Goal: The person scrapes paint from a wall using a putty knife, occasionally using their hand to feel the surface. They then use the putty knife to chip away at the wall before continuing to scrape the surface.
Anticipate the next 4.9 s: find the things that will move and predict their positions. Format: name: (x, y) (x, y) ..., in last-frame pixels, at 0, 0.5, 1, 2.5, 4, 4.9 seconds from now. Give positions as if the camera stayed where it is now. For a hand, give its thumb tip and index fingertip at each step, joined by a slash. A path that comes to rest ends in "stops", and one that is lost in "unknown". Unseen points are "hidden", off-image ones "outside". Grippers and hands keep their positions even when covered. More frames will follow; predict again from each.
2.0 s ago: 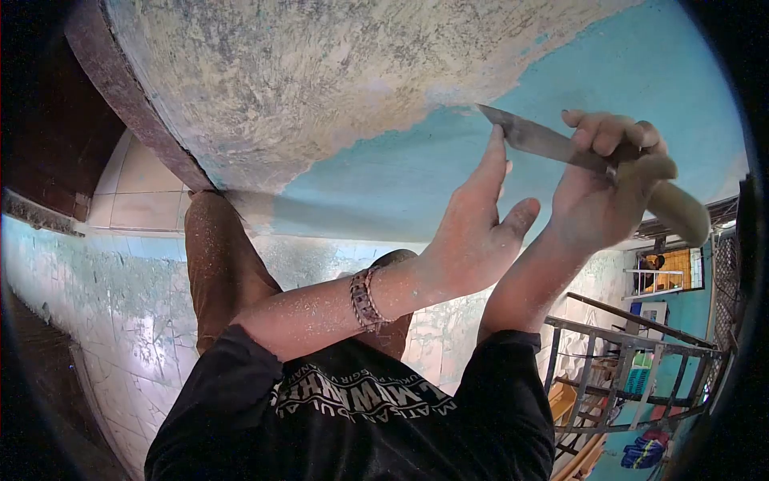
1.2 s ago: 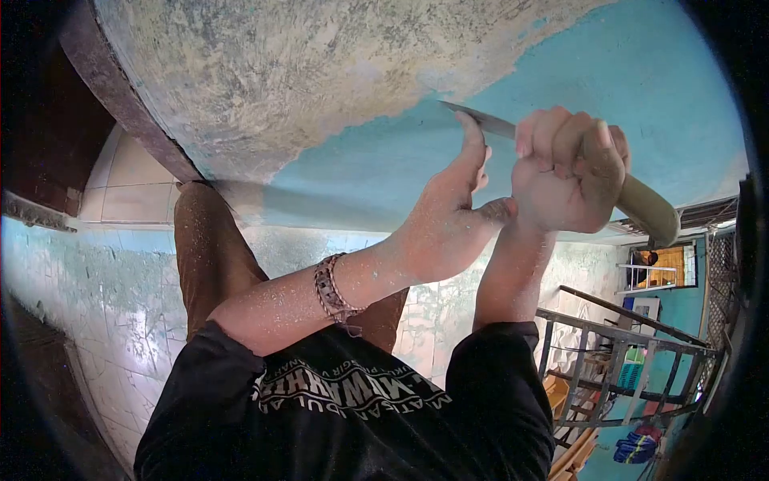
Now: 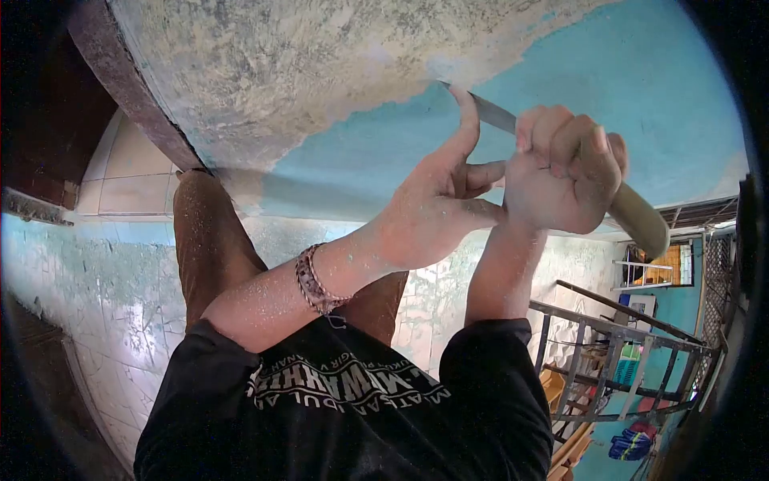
putty knife with wooden handle: (544, 143) (520, 141) (525, 150) (524, 134) (527, 157) (549, 151)
left hand: (498, 220)/(459, 95) (493, 219)/(450, 101) (394, 365)/(419, 347) outside (481, 155)/(479, 121) (549, 147)/(479, 102)
right hand: (600, 151)/(585, 163) (580, 153)/(553, 142) (562, 129)/(539, 140) (566, 96)/(559, 144) (612, 219)/(570, 149) (687, 276)/(633, 257)

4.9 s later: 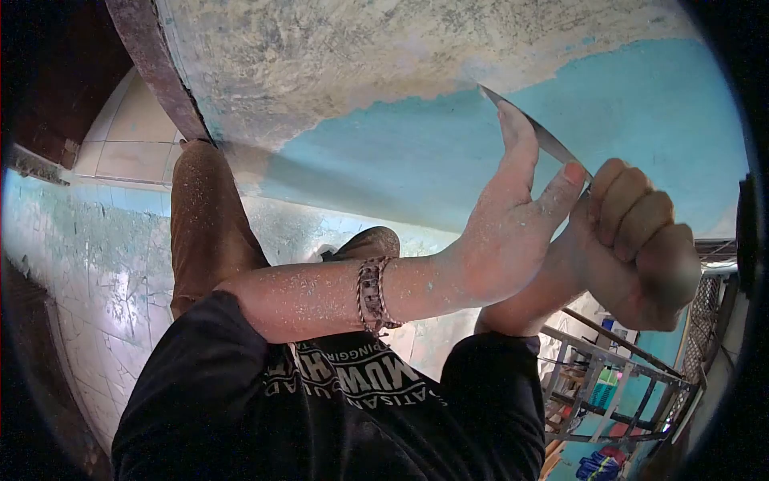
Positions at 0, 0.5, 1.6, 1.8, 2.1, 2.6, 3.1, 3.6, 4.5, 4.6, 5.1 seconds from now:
putty knife with wooden handle: (574, 166) (550, 181) (467, 158) (499, 170) (447, 159) (435, 156) (426, 153) (519, 170) (514, 169) (510, 173) (476, 177)
left hand: (574, 162)/(506, 108) (545, 171)/(496, 118) (488, 196)/(437, 131) unknown
right hand: (689, 301)/(642, 278) (634, 315)/(605, 286) (560, 226)/(540, 210) (580, 280)/(555, 251) (535, 204)/(507, 195) (532, 254)/(490, 228) (499, 183)/(479, 179) (598, 276)/(563, 242) (617, 238)/(576, 199) (612, 229)/(577, 187) (506, 200)/(499, 181)

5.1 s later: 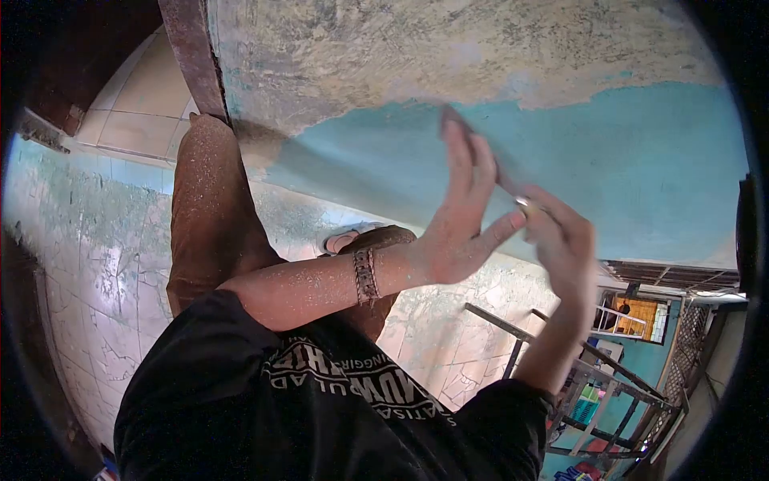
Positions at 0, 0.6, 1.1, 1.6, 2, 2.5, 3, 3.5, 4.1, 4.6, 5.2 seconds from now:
putty knife with wooden handle: (505, 184) (439, 188) (438, 196) (423, 198) (413, 188) (392, 182) (346, 169) (366, 139) (368, 137) (343, 142) (353, 135)
left hand: (519, 228)/(483, 141) (450, 217)/(421, 144) (441, 232)/(429, 157) (438, 232)/(432, 163) (418, 227)/(424, 167) (387, 213)/(400, 160) (327, 200)/(322, 174) (317, 163)/(303, 169) (321, 158)/(310, 158) (297, 170)/(288, 171) (302, 167)/(293, 165)
right hand: (531, 209)/(523, 190) (463, 214)/(451, 197) (449, 225)/(440, 205) (441, 236)/(430, 215) (427, 213)/(419, 195) (403, 208)/(390, 194) (359, 177)/(339, 174) (417, 121)/(389, 116) (407, 120)/(376, 123) (388, 116)/(359, 119) (398, 115)/(368, 121)

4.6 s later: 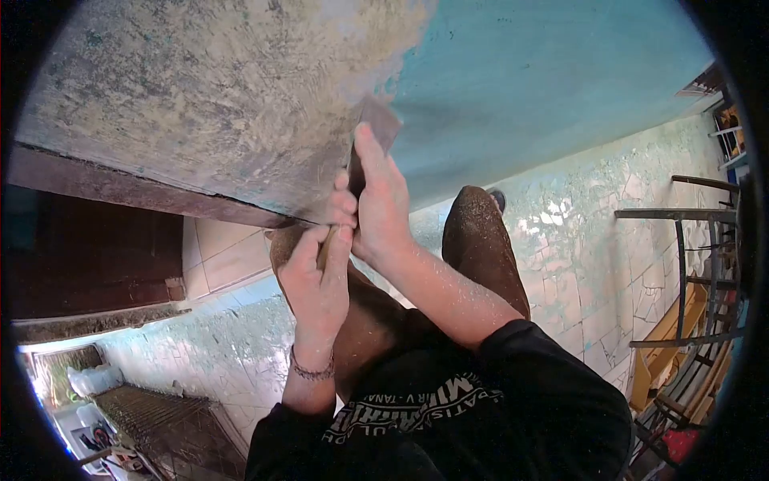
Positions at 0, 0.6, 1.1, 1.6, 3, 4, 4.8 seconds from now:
putty knife with wooden handle: (357, 178) (359, 166) (371, 174) (374, 174) (381, 169) (388, 160) (399, 155)
left hand: (339, 232)/(338, 236) (341, 226)/(338, 227) (357, 228)/(353, 230) (361, 224)/(360, 228) (369, 219)/(372, 221) (379, 212)/(383, 217) (381, 209)/(389, 215)
right hand: (367, 125)/(352, 147) (370, 117)/(359, 142) (380, 122)/(370, 147) (385, 111)/(376, 142) (393, 110)/(384, 145) unknown

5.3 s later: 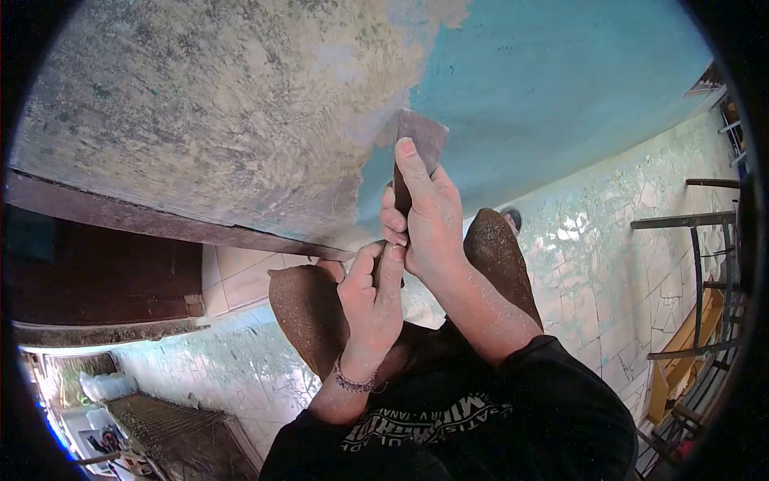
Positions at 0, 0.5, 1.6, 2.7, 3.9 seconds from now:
putty knife with wooden handle: (402, 197) (409, 182) (414, 189) (416, 182) (460, 273)
left hand: (390, 248)/(398, 252) (393, 237)/(399, 239) (400, 238)/(408, 239) (405, 231)/(415, 235) (453, 283)/(439, 296)
right hand: (409, 140)/(406, 173) (413, 127)/(408, 161) (417, 127)/(417, 161) (417, 123)/(416, 157) (472, 278)/(461, 287)

